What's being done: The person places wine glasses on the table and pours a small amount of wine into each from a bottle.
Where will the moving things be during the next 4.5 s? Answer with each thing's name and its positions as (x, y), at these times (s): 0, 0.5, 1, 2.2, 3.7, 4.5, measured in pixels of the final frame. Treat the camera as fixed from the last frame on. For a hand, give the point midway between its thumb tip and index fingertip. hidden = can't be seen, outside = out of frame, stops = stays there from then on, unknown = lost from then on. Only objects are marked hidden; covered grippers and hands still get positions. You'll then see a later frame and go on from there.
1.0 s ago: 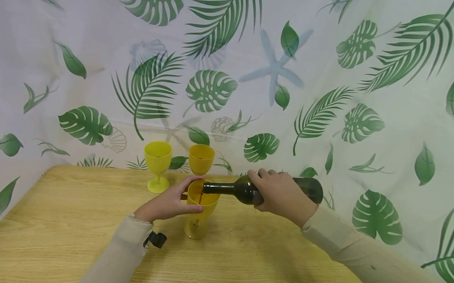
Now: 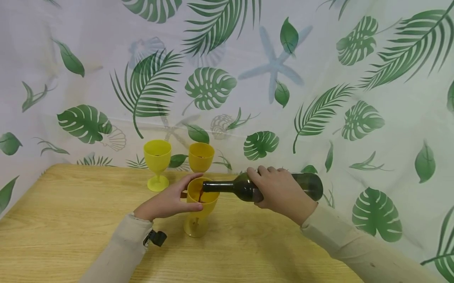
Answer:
dark green wine bottle: (272, 187) (272, 187) (271, 185) (269, 181) (270, 176) (269, 173)
right hand: (259, 186) (260, 186) (259, 186) (258, 183) (260, 178) (257, 172)

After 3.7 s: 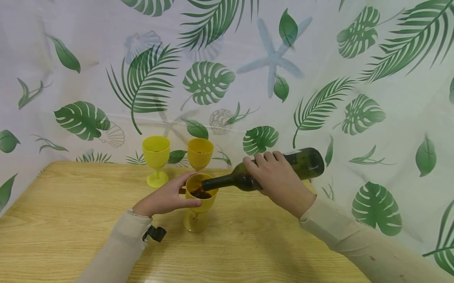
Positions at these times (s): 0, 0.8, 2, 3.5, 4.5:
dark green wine bottle: (270, 171) (268, 168) (267, 167) (263, 160) (259, 158)
right hand: (259, 174) (256, 168) (255, 163) (252, 158) (248, 158)

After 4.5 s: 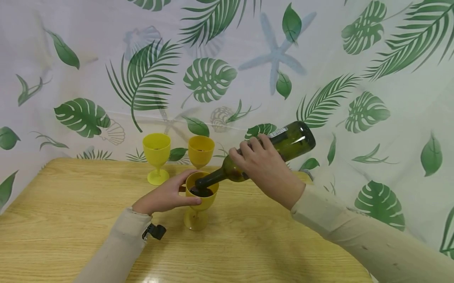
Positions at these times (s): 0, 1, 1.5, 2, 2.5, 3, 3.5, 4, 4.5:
dark green wine bottle: (261, 156) (261, 170) (259, 179) (257, 177) (269, 184) (272, 184) (274, 185) (276, 186) (279, 186)
right hand: (250, 157) (252, 172) (251, 175) (255, 174) (267, 173) (270, 174) (273, 175) (274, 176) (278, 176)

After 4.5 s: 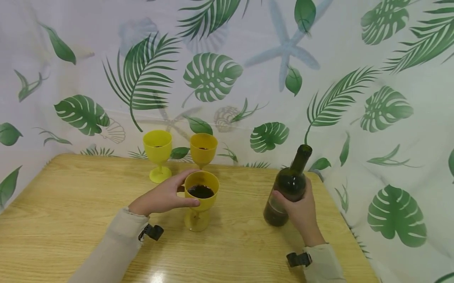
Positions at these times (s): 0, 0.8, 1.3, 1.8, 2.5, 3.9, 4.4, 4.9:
yellow plastic wine glass: (201, 199) (201, 200) (201, 200) (202, 201) (204, 200) (242, 172) (249, 165) (249, 165)

